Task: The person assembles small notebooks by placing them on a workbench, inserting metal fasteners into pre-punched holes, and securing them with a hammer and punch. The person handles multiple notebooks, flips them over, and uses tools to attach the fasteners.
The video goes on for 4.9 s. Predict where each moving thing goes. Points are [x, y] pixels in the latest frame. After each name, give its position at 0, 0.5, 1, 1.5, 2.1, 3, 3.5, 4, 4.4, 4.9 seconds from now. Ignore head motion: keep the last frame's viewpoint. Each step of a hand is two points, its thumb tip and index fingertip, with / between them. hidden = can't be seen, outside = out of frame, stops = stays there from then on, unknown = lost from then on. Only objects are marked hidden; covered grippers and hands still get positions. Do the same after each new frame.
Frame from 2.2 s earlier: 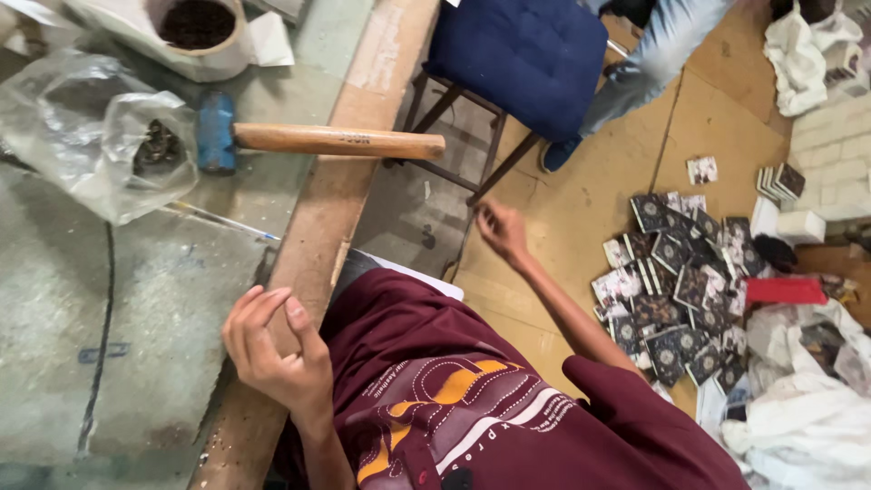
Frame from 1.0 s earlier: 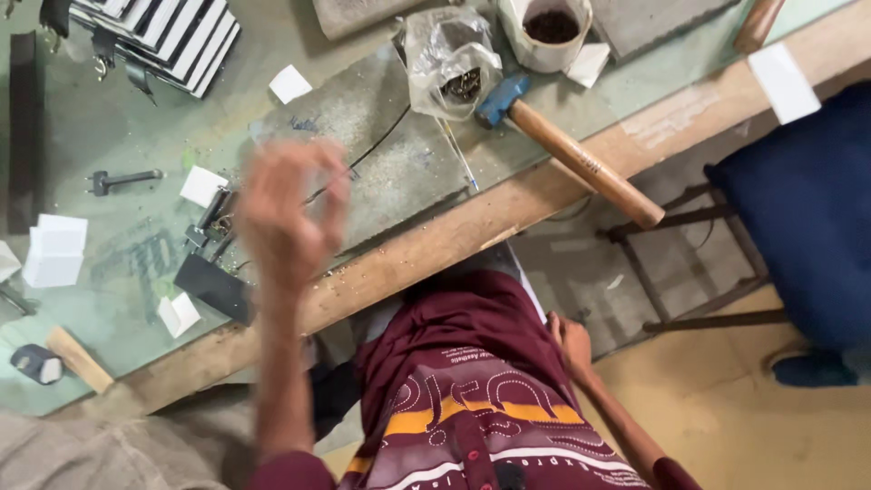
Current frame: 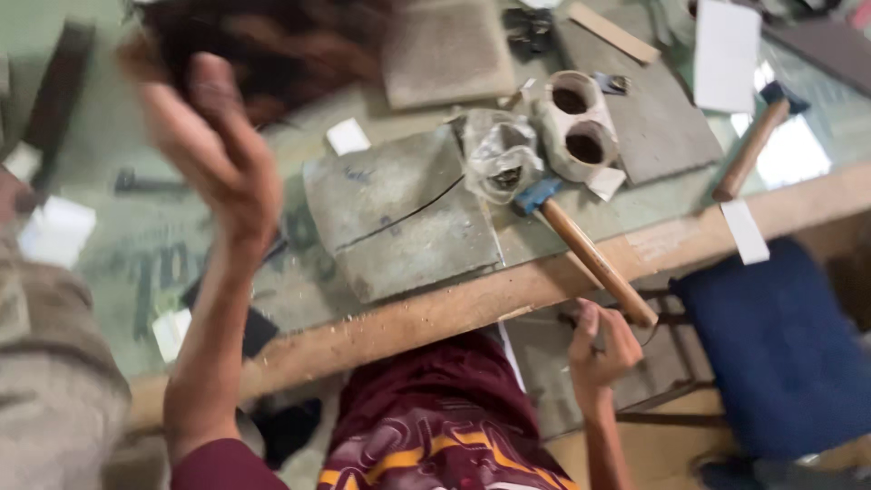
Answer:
photo-cover ring notebook: [265, 48] [382, 197] [401, 190] [350, 40] [367, 154] [386, 160] [402, 162] [384, 178] stops
left hand: [223, 88]/[177, 48] [401, 257]/[396, 209] [382, 117]/[364, 116] [385, 86]/[360, 74] [374, 175]/[365, 154] [373, 182]/[376, 155] [376, 169]/[398, 142] [384, 171]/[402, 146] [392, 174]/[406, 150] unknown
right hand: [594, 311]/[589, 307] [601, 150]/[606, 153] [598, 127]/[599, 116] [606, 112]/[600, 107] [402, 177]/[402, 169] [389, 167]/[405, 146] [598, 127]/[599, 115] [566, 137]/[565, 128] [562, 139]/[562, 133] [568, 138]/[576, 137]

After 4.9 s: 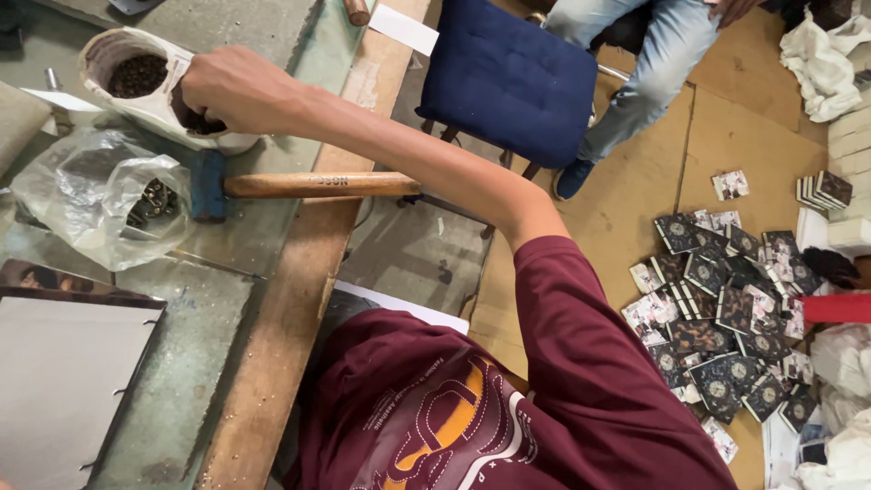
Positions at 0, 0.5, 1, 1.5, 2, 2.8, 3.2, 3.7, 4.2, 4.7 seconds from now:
photo-cover ring notebook: [63, 394] [62, 393] [35, 363] outside [5, 397] [103, 406] [43, 380] [38, 386] stops
small brass clasp catch: hidden hidden hidden hidden hidden hidden hidden hidden [148, 203] [151, 380]
right hand: [216, 109]/[221, 101] [170, 129]/[147, 127] [55, 315]/[18, 328] [54, 363]/[19, 375] [36, 367]/outside [249, 406]/[217, 410] [229, 374]/[166, 384] [159, 199]/[145, 189] [148, 199]/[132, 190] [176, 366]/[146, 375]

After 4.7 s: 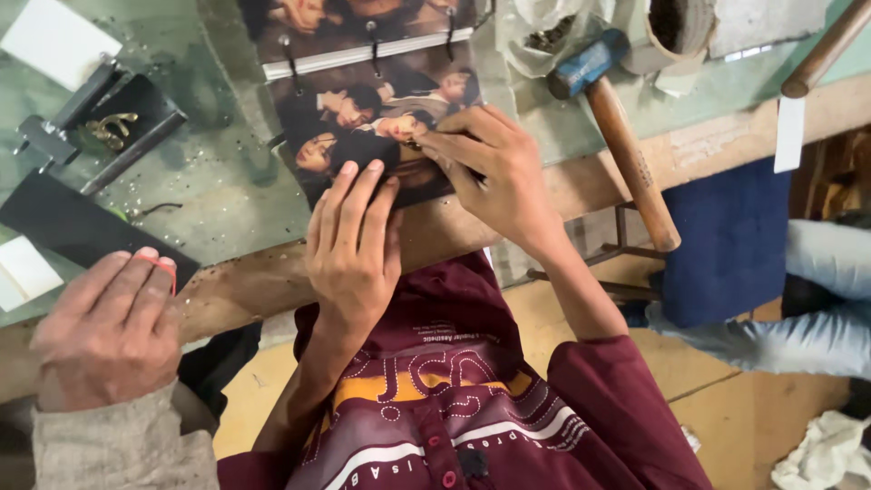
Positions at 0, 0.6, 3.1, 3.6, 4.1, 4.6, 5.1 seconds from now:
small brass clasp catch: [415, 142] [403, 175] hidden hidden hidden [417, 180] hidden
left hand: [397, 209]/[393, 178] [388, 210]/[387, 192] [399, 190]/[401, 177] [394, 195]/[401, 170] [407, 207]/[402, 169] [415, 207]/[406, 165] [405, 234]/[412, 214]
right hand: [437, 155]/[425, 137] [426, 182]/[420, 166] [606, 45]/[618, 61] [458, 170]/[465, 157] [458, 173]/[460, 160] [460, 187]/[470, 176] [461, 238]/[460, 221]

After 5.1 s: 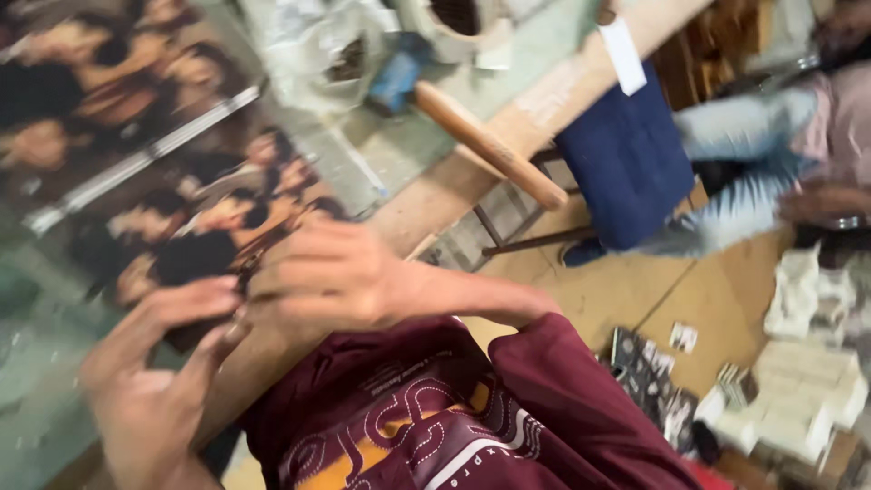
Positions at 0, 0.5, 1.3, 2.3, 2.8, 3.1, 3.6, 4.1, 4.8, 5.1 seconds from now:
small brass clasp catch: hidden hidden [189, 285] [187, 283] [195, 268] [203, 270] [207, 271] [187, 271] [158, 272] [158, 272]
left hand: [232, 325]/[225, 304] [220, 323]/[224, 301] [166, 301]/[149, 297] [186, 305]/[171, 286] [191, 289]/[171, 275] [198, 286]/[185, 282] [208, 290]/[194, 282] [205, 283]/[190, 273] outside outside
right hand: [279, 311]/[262, 299] [276, 320]/[262, 308] [256, 264]/[234, 257] [264, 252]/[234, 249] [259, 243]/[225, 238] [263, 249]/[229, 245] [264, 245]/[222, 249] [252, 226]/[227, 230] [238, 255]/[199, 222] [359, 183]/[360, 152]

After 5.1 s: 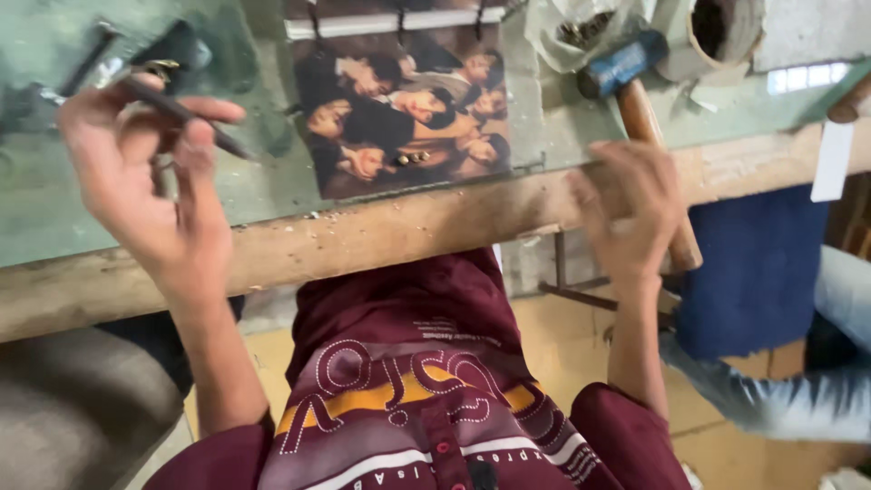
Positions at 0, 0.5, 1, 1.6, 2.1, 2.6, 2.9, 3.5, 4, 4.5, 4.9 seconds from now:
blue-headed hammer with wooden handle: [645, 136] [648, 141] [646, 138] [638, 238] [587, 245] [587, 254] [816, 295] [558, 241] stops
steel rod punch: [188, 117] [399, 137] [428, 143] [450, 145] [455, 153] [464, 163] [479, 168] [402, 142] [415, 196] [417, 216] [410, 193]
left hand: [224, 135]/[196, 113] [418, 143]/[415, 121] [436, 147]/[436, 127] [450, 151]/[453, 129] [454, 161]/[459, 133] [465, 170]/[471, 140] [465, 183]/[478, 150] [415, 143]/[421, 131] [424, 204]/[416, 179] [404, 217]/[421, 185] [398, 203]/[414, 175]
right hand: [568, 177]/[593, 152] [621, 144]/[652, 119] [620, 143]/[651, 118] [642, 236]/[603, 209] [596, 253]/[559, 229] [593, 255]/[575, 249] [756, 310]/[690, 232] [560, 234]/[549, 232] [555, 238]/[540, 226] stops

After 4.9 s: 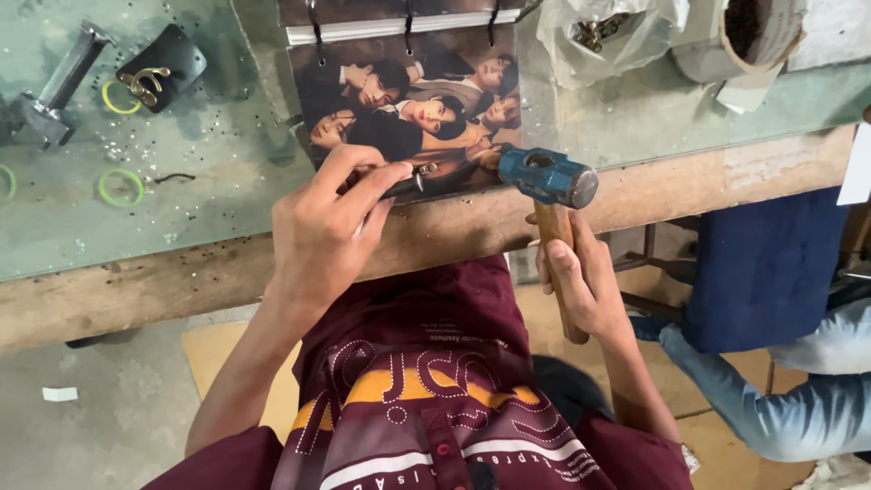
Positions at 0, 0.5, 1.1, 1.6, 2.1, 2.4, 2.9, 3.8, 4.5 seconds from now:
photo-cover ring notebook: [404, 30] [404, 30] [404, 30] [404, 30] [404, 30] [404, 30] [404, 30] [404, 30] [410, 9]
blue-headed hammer with wooden handle: [558, 241] [556, 243] [554, 240] [549, 243] [653, 255] [595, 230] [597, 227] [650, 165] [650, 165]
steel rod punch: [399, 186] [398, 209] [352, 173] [380, 148] [421, 162] [436, 173] [380, 134] [103, 127] [103, 127]
small brass clasp catch: [425, 169] [425, 169] [425, 169] [425, 169] [425, 169] [425, 169] [425, 169] [425, 169] [462, 172]
left hand: [387, 197]/[403, 168] [379, 212]/[407, 181] [371, 177]/[364, 147] [390, 155]/[382, 125] [422, 173]/[432, 144] [424, 187]/[446, 152] [383, 151]/[389, 144] [266, 148]/[286, 107] [252, 193]/[254, 178]
right hand: [555, 239]/[534, 216] [554, 242]/[533, 219] [552, 239]/[530, 217] [546, 241]/[529, 220] [659, 305]/[607, 264] [639, 287]/[610, 289] [587, 224]/[579, 214] [440, 188]/[471, 99] [441, 160]/[439, 122]

